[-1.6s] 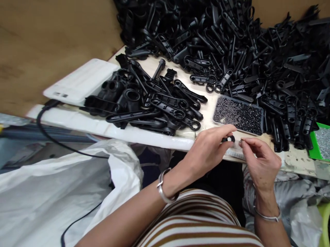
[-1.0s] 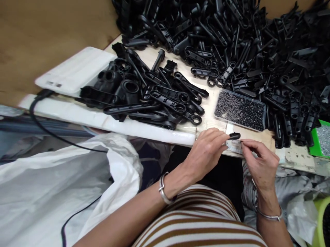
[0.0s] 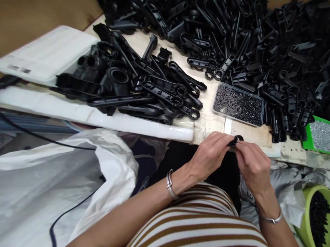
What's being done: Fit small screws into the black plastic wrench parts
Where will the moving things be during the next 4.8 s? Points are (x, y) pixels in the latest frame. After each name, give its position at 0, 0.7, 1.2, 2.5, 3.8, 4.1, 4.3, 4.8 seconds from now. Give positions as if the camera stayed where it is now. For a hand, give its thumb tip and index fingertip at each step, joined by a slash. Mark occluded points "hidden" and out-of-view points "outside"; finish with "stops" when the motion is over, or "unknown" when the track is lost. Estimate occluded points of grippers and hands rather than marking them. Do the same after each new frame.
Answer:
black plastic wrench part: (231, 142) (229, 143) (228, 144) (236, 141) (277, 135) (306, 103) hidden hidden
left hand: (229, 144)/(236, 142) (230, 144)/(235, 139) (225, 141)/(229, 144) (232, 146)/(231, 153) (229, 149)/(237, 145) (194, 120)/(200, 121) (187, 115)/(195, 118) (195, 102)/(197, 111)
right hand: (239, 149)/(234, 147) (240, 145)/(235, 142) (243, 148)/(232, 149) (240, 145)/(244, 134) (286, 131)/(284, 118) (314, 95)/(316, 85) (308, 99)/(313, 89) (222, 119)/(213, 115)

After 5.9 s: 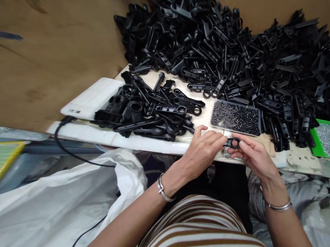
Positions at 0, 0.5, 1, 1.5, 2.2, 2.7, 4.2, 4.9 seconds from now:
black plastic wrench part: (228, 143) (231, 145) (233, 149) (230, 147) (224, 145) (224, 145) hidden hidden
left hand: (221, 144)/(227, 141) (227, 151)/(227, 150) (229, 152)/(230, 152) (224, 150)/(226, 149) (226, 116)/(228, 124) (229, 117)/(230, 123) (242, 143)/(238, 141) (242, 147)/(235, 144)
right hand: (239, 143)/(233, 135) (236, 146)/(235, 137) (238, 155)/(232, 142) (240, 152)/(236, 139) (246, 122)/(246, 124) (248, 121)/(246, 122) (243, 145)/(245, 143) (239, 146)/(240, 144)

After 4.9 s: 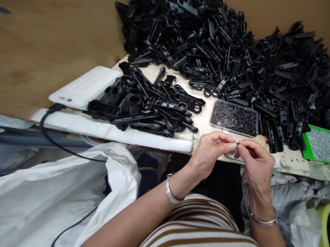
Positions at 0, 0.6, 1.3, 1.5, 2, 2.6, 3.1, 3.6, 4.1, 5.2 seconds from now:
black plastic wrench part: hidden hidden (225, 147) (225, 147) (224, 148) (224, 148) (229, 148) (232, 150) (282, 107) hidden
black plastic wrench part: (188, 125) (188, 125) (188, 125) (188, 125) (188, 125) (188, 125) (188, 125) (188, 125) (188, 125) (201, 118)
small screw: (238, 143) (240, 143) (232, 148) (231, 147) hidden hidden hidden hidden hidden hidden
left hand: (242, 146)/(235, 144) (236, 147)/(238, 145) (220, 148)/(225, 147) (219, 149)/(226, 145) (220, 150)/(225, 147) (218, 149)/(225, 146) (224, 153)/(229, 150) (230, 162)/(234, 157) (183, 130)/(189, 128) (201, 117)/(210, 118)
right hand: (238, 146)/(238, 144) (244, 145)/(242, 148) (235, 149)/(232, 152) (232, 151)/(230, 156) (233, 149)/(232, 156) (235, 151)/(230, 153) (235, 151)/(239, 140) (236, 150)/(236, 145) (293, 109)/(289, 95) (270, 127)/(269, 117)

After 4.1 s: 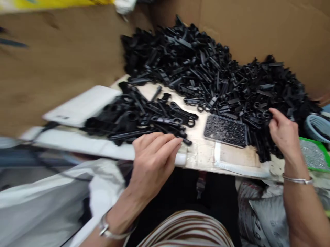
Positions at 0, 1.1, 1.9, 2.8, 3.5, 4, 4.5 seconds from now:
black plastic wrench part: (181, 138) (194, 132) (210, 153) (214, 151) (212, 155) stops
left hand: (178, 144)/(183, 142) (194, 131)/(202, 131) (202, 155)/(208, 158) (213, 153)/(216, 151) (212, 162)/(213, 158) (213, 133)/(216, 139) (220, 132)/(221, 137)
right hand: (274, 121)/(270, 110) (256, 138)/(255, 129) (242, 141)/(238, 137) (223, 151)/(217, 147) (232, 153)/(228, 150) (235, 137)/(231, 136) (233, 134)/(230, 136)

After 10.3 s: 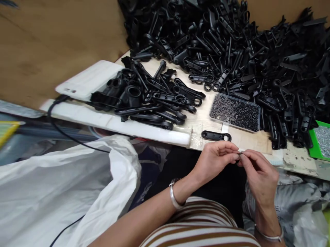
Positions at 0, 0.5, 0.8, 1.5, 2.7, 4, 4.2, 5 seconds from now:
black plastic wrench part: (216, 136) (216, 136) (216, 136) (221, 141) (219, 140) (220, 140) (221, 139) (219, 129)
small screw: (239, 154) (228, 157) (227, 155) (230, 142) hidden hidden hidden (228, 138)
left hand: (244, 158)/(238, 152) (224, 161)/(230, 159) (222, 158)/(227, 156) (218, 146)/(217, 151) (218, 144)/(217, 151) (217, 142)/(218, 149) (218, 142)/(220, 146) (214, 135)/(219, 136)
right hand: (243, 156)/(241, 156) (231, 163)/(224, 160) (230, 158)/(227, 160) (233, 144)/(231, 146) (229, 143)/(231, 151) (230, 143)/(227, 150) (229, 140)/(229, 146) (231, 139)/(227, 137)

